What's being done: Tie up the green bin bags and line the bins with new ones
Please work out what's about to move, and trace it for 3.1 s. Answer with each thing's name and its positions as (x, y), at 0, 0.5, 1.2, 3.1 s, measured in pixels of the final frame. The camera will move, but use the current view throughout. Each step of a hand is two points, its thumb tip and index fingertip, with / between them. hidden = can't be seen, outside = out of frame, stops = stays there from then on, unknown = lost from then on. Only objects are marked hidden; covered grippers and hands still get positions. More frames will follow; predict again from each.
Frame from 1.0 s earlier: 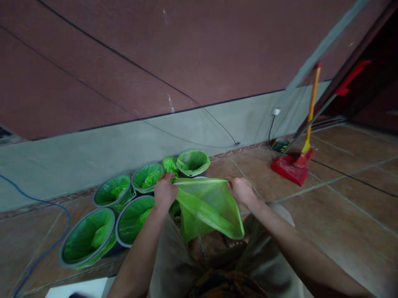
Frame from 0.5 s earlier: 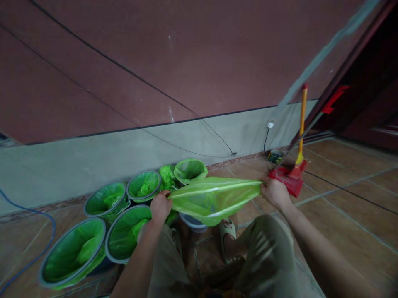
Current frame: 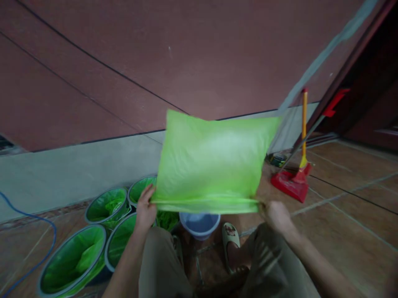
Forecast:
light green bin bag: (211, 164) (185, 223) (181, 254) (175, 246)
left hand: (153, 204)/(158, 189) (138, 208)/(139, 205) (141, 232)/(159, 234) (119, 248)/(103, 233)
right hand: (269, 208)/(262, 206) (222, 259)/(211, 245) outside (219, 198)/(213, 183)

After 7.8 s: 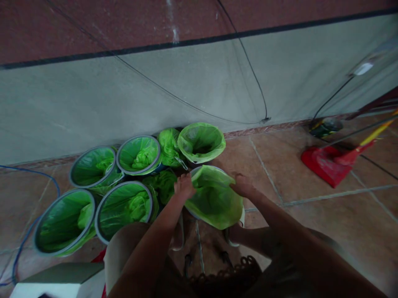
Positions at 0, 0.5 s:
left hand: (194, 188)/(190, 177) (190, 173)/(191, 174)

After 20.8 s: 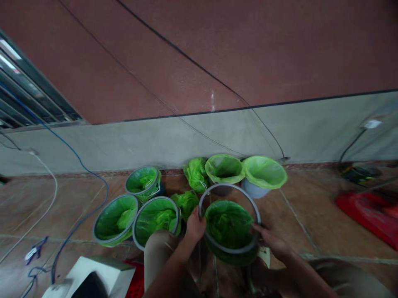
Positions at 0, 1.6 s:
grey bin rim ring: (229, 218) (176, 169)
left hand: (201, 219)/(203, 211) (190, 172)/(194, 170)
right hand: (251, 225)/(251, 230) (188, 184)/(188, 186)

